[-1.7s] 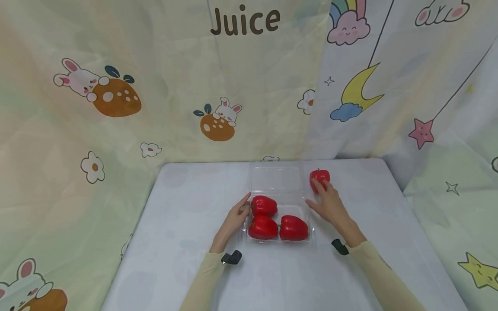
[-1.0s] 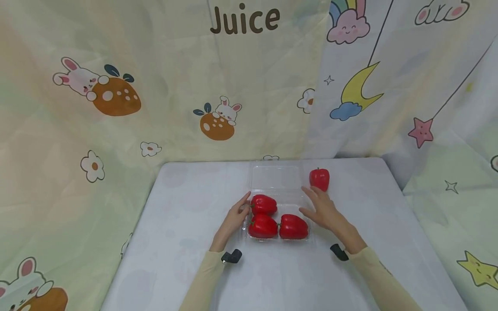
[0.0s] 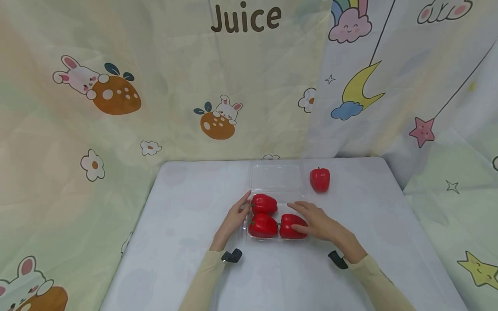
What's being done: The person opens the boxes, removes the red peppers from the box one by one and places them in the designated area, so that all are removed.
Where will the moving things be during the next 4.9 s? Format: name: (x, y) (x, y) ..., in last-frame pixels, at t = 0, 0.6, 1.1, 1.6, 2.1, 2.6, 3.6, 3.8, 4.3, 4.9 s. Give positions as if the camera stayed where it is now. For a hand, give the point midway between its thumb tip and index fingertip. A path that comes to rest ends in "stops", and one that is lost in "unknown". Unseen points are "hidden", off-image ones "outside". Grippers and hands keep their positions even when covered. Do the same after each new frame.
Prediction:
red bell pepper: (293, 226) (293, 226) (293, 227) (293, 226) (294, 224) (294, 224) (292, 222) (292, 221) (292, 219) (293, 216)
right hand: (294, 220) (291, 230) (291, 232) (291, 233) (291, 231) (291, 230) (291, 227) (290, 227) (291, 225) (292, 223)

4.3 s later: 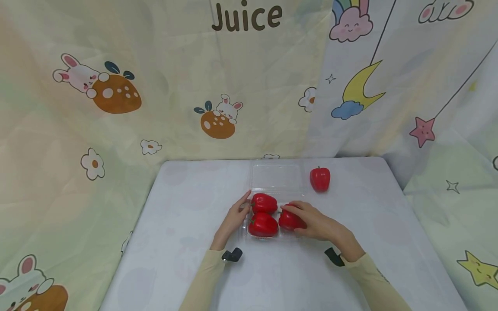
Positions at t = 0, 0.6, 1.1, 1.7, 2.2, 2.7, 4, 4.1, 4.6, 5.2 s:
red bell pepper: (293, 219) (294, 216) (295, 213) (299, 209) (304, 205) (308, 202) (328, 196) (330, 196) (336, 194) (342, 193)
right hand: (291, 224) (293, 223) (295, 219) (299, 214) (306, 210) (310, 205) (331, 197) (332, 197) (338, 195) (347, 192)

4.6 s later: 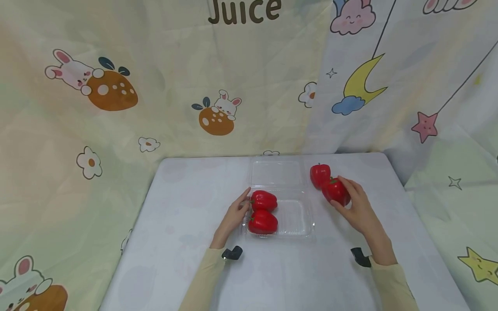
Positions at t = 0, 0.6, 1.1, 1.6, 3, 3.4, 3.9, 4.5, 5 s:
red bell pepper: (336, 192) (343, 191) (346, 191) (345, 188) (343, 183) (343, 183) (343, 181) stops
right hand: (338, 192) (347, 189) (350, 188) (351, 184) (349, 180) (348, 179) (348, 178) (347, 174) (346, 173)

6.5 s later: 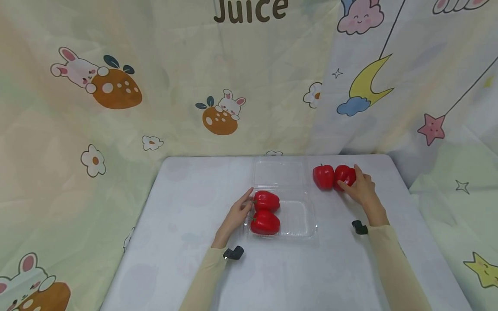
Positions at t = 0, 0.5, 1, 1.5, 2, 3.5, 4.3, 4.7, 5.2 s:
right hand: (352, 175) (352, 177) (352, 179) (345, 181) (339, 182) (319, 184) (308, 187) (304, 189) (299, 193)

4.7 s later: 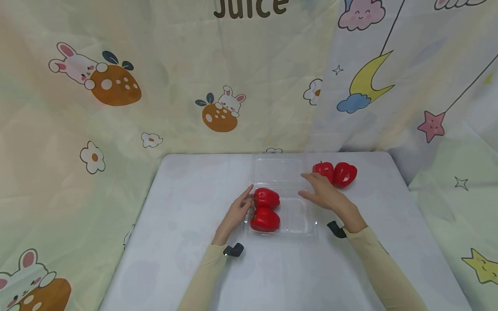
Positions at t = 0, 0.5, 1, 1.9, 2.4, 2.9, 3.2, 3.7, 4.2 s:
right hand: (304, 187) (299, 190) (290, 194) (273, 202) (267, 207) stops

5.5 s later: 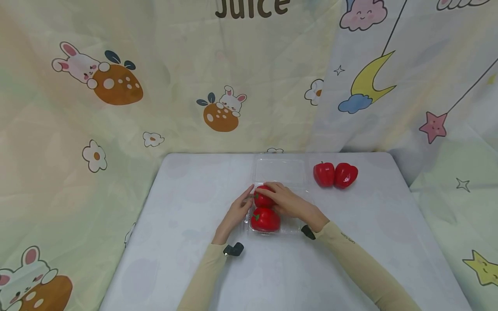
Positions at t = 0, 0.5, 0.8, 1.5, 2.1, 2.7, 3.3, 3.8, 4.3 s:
red bell pepper: (266, 196) (266, 196) (266, 195) (266, 194) (267, 193) (272, 193) (281, 191) (289, 189) (298, 188)
right hand: (267, 204) (267, 203) (268, 203) (268, 201) (270, 200) (273, 198) (280, 195) (290, 192) (300, 190)

